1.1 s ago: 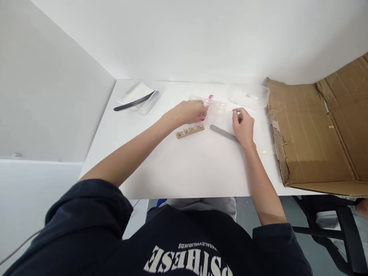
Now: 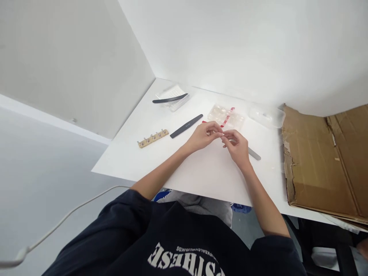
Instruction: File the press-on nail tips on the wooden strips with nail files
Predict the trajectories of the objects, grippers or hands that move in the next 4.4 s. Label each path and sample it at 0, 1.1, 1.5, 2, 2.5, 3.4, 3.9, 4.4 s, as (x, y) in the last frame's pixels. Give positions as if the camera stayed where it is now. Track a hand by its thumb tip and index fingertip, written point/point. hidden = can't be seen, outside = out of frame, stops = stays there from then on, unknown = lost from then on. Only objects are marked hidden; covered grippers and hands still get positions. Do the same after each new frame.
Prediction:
black tapered nail file: (186, 126) (207, 126) (215, 135) (219, 138) stops
small translucent press-on nail tip: (222, 135) (223, 136) (218, 139) (215, 142) stops
left hand: (225, 133)/(221, 134) (210, 132)/(211, 127) (209, 142)/(217, 132) (213, 145)/(219, 137) stops
right hand: (222, 136)/(222, 134) (221, 137)/(223, 137) (221, 141)/(217, 139) (217, 144)/(212, 142) stops

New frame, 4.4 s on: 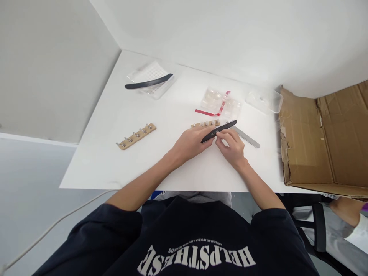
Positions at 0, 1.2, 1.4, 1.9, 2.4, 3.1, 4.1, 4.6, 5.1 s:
right hand: (219, 136)/(214, 137) (221, 136)/(219, 134) (219, 133)/(219, 133) (217, 129)/(217, 136) (216, 129)/(216, 138) (215, 131)/(216, 139) (223, 132)/(224, 139) (219, 132)/(223, 141) (218, 131)/(221, 140)

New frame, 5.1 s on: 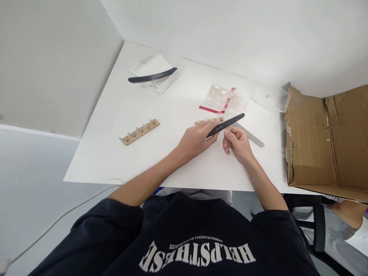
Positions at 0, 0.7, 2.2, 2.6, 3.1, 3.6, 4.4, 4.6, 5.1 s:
small translucent press-on nail tip: (225, 130) (227, 130) (222, 133) (225, 131) (222, 133) (235, 125) (227, 130) stops
right hand: (223, 128)/(226, 138) (226, 127)/(227, 136) (223, 132)/(226, 140) (223, 130)/(224, 139) (221, 132)/(222, 140) (233, 126)/(232, 135) (226, 129)/(225, 137) stops

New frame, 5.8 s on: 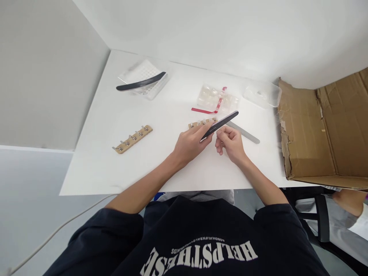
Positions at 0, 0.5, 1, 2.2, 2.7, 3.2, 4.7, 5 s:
black tapered nail file: (219, 126) (221, 126) (219, 125) (214, 110) (177, 108) (174, 112) stops
gray nail buffer: (243, 132) (243, 132) (243, 132) (243, 132) (243, 132) (243, 132) (219, 143) (217, 144)
small translucent press-on nail tip: (219, 132) (220, 130) (228, 123) (222, 127) (225, 122) (219, 124) (212, 128) (211, 128)
left hand: (209, 132)/(214, 124) (208, 132)/(215, 124) (209, 131)/(214, 124) (210, 124)/(214, 121) (178, 114)/(178, 113) (213, 129)/(215, 124) (216, 130)/(211, 134) (214, 128)/(210, 132)
right hand: (218, 128)/(220, 137) (217, 129)/(220, 137) (226, 124)/(228, 133) (220, 128)/(222, 134) (225, 121)/(226, 129) (221, 127)/(220, 131) (217, 139)/(212, 123) (216, 139)/(212, 123)

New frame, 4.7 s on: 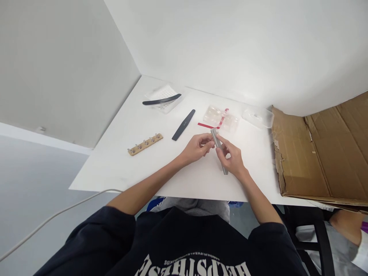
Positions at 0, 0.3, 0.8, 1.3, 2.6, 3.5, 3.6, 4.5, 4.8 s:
small translucent press-on nail tip: (214, 140) (213, 140) (209, 135) (211, 137) (213, 139) (212, 136) (211, 136) (212, 139) (213, 140)
left hand: (217, 141)/(213, 145) (216, 140)/(212, 143) (211, 135)/(208, 139) (213, 138)/(211, 141) (216, 140)/(212, 143) (213, 136)/(210, 140) (215, 139)/(212, 142) (215, 139)/(212, 143) (217, 141)/(212, 145)

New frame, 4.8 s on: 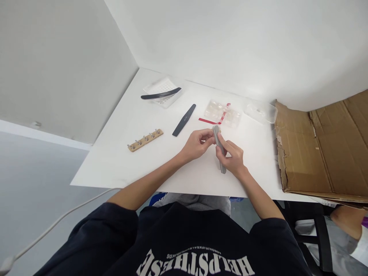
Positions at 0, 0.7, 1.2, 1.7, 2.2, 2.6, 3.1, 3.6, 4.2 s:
gray nail buffer: (220, 149) (219, 149) (219, 149) (222, 149) (219, 150) (220, 149) (229, 142) (223, 149) (219, 147)
small translucent press-on nail tip: (214, 136) (215, 136) (213, 133) (210, 127) (214, 134) (215, 136) (216, 137) (215, 133) (213, 133)
left hand: (219, 137)/(214, 140) (219, 137)/(215, 140) (218, 134)/(214, 139) (214, 129)/(210, 134) (218, 136)/(215, 139) (220, 139)/(215, 142) (221, 139)/(216, 142) (217, 135)/(213, 140) (214, 135)/(211, 140)
right hand: (219, 146)/(217, 131) (219, 146)/(216, 133) (219, 147)/(215, 133) (223, 146)/(220, 132) (220, 148)/(216, 134) (219, 147)/(216, 133) (229, 139)/(229, 125) (224, 145)/(220, 131) (221, 144)/(216, 131)

